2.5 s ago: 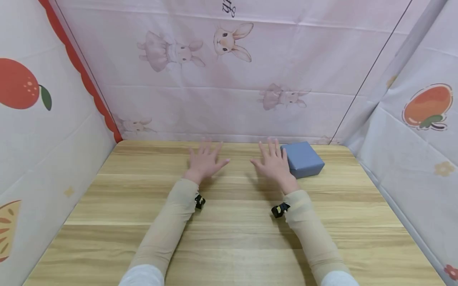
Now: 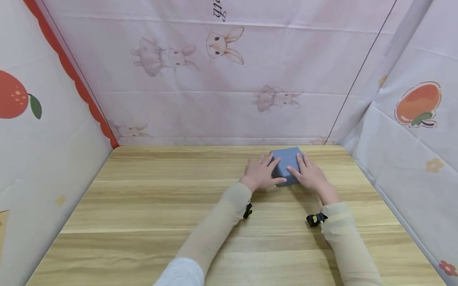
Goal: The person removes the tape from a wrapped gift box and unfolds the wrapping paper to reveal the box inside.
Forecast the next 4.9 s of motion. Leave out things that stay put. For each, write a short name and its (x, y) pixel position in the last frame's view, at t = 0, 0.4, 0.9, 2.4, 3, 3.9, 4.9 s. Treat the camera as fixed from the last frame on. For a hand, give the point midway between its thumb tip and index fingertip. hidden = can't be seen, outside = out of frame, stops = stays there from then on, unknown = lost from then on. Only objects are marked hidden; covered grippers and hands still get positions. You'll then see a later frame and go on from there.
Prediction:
blue gift box: (287, 166) (280, 168) (271, 171) (235, 180) (233, 182) (233, 182) (240, 178)
gray-blue wrapping paper: (287, 166) (280, 168) (271, 171) (235, 180) (233, 182) (233, 182) (240, 178)
right hand: (289, 160) (283, 164) (273, 170) (243, 184) (244, 182) (245, 182) (254, 169)

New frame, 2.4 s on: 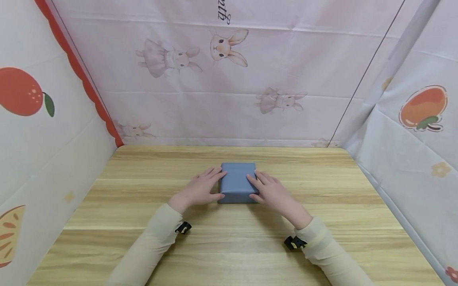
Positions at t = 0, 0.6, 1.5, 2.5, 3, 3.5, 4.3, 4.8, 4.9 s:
blue gift box: (238, 182) (235, 184) (235, 183) (243, 180) (241, 171) (237, 174) (239, 181) stops
gray-blue wrapping paper: (238, 182) (235, 184) (235, 183) (243, 180) (241, 171) (237, 174) (239, 181) stops
left hand: (223, 183) (218, 182) (217, 185) (221, 181) (220, 172) (217, 170) (219, 176) (221, 180) (220, 182)
right hand: (245, 185) (246, 183) (247, 183) (256, 171) (260, 166) (254, 171) (254, 174) (250, 178) (250, 179)

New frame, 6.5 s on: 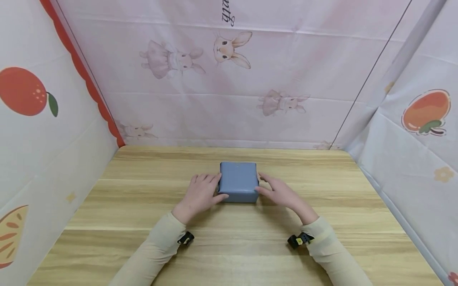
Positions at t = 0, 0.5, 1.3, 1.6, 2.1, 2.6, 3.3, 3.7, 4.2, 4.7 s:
right hand: (254, 179) (244, 168) (234, 165) (235, 165) (236, 160) (235, 157) (243, 157) (249, 167) (250, 174) (252, 172)

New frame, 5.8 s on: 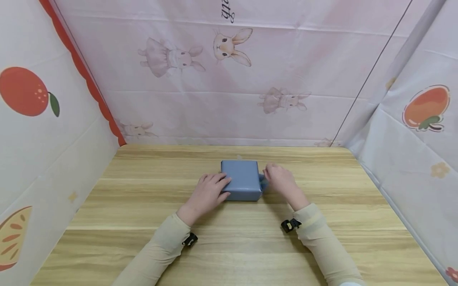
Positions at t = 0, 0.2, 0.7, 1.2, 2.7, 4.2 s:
left hand: (227, 185) (227, 185) (228, 186) (224, 174) (216, 171) (210, 166)
right hand: (263, 173) (261, 173) (255, 174) (252, 175) stops

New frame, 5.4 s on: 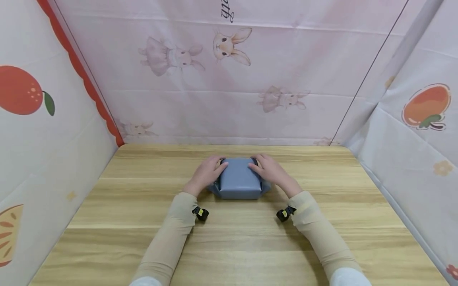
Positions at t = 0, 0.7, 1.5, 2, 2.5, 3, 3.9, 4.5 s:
gray-blue wrapping paper: (239, 179) (238, 181) (238, 197) (238, 206) (239, 210) stops
left hand: (224, 160) (222, 165) (217, 195) (220, 224) (232, 230) (232, 232) (210, 223) (217, 199)
right hand: (246, 160) (246, 162) (257, 200) (258, 228) (245, 231) (241, 226) (265, 218) (259, 199)

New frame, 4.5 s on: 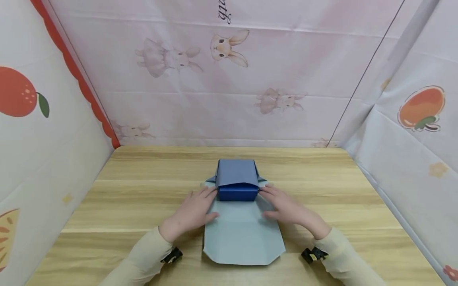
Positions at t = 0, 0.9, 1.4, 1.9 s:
left hand: (215, 202) (216, 149) (212, 154) (216, 161)
right hand: (258, 202) (252, 146) (254, 154) (246, 159)

